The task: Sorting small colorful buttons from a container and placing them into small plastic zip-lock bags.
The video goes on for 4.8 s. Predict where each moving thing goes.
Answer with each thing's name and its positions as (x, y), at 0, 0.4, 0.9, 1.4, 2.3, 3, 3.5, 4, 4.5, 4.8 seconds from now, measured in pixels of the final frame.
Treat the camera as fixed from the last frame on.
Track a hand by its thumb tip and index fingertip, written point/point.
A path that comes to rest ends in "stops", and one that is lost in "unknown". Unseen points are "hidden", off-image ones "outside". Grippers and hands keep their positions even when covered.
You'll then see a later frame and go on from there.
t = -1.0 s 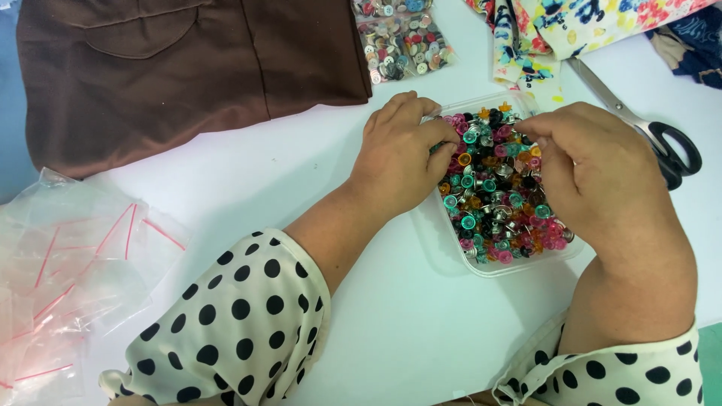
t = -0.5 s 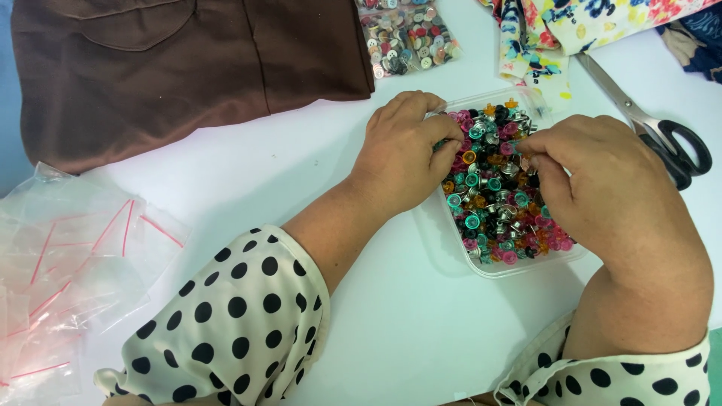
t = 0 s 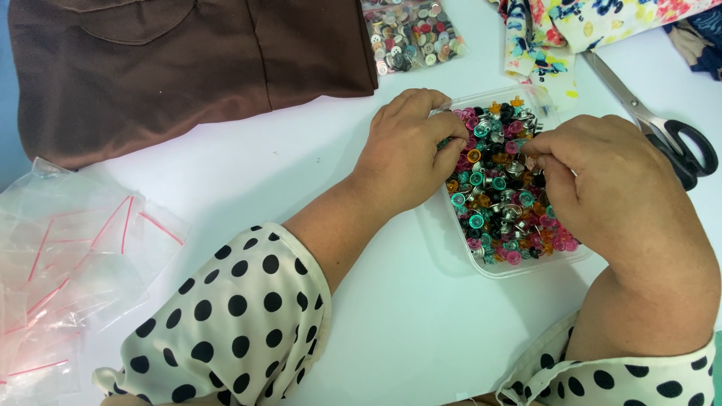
silver metal button: hidden hidden hidden hidden (382, 259) (341, 278) (341, 270) stops
left hand: (454, 140)/(463, 138) (455, 140)/(464, 139) (454, 140)/(464, 141) (459, 140)/(466, 138) (344, 273)/(342, 273) (306, 274)/(301, 283) (327, 287)/(322, 282) (324, 295)/(323, 287) (324, 300)/(323, 294) (326, 302)/(322, 297)
right hand: (552, 155)/(529, 149) (546, 161)/(526, 149) (545, 162)/(530, 153) (523, 176)/(512, 150) (377, 271)/(379, 260) (332, 292)/(337, 275) (511, 163)/(489, 175) (510, 207)/(508, 181) (521, 188)/(507, 166) (510, 205)/(504, 169)

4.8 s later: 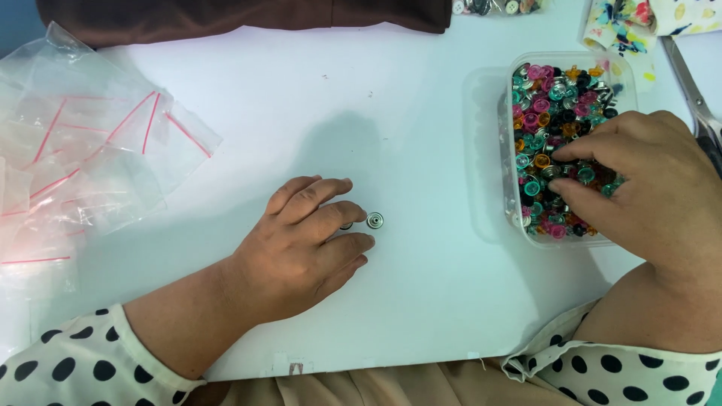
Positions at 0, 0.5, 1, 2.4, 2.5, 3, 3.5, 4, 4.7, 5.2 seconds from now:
silver metal button: hidden hidden hidden hidden hidden (572, 182) (379, 252) (356, 248) stops
left hand: (361, 249)/(362, 243) (354, 236)/(355, 233) (349, 232)/(349, 226) (334, 216)/(331, 216) (329, 210)/(328, 208) (325, 208)/(330, 204) (318, 231)/(336, 241) (325, 239)/(322, 269) (335, 236)/(345, 239) (335, 234)/(340, 240)
right hand: (558, 186)/(563, 147) (560, 176)/(562, 160) (604, 152)/(597, 139) (585, 191)/(577, 165) (584, 191)/(577, 166) (584, 182)/(588, 168) (388, 254)/(391, 248) (371, 242)/(371, 248) (586, 180)/(577, 173) (586, 186)/(576, 183)

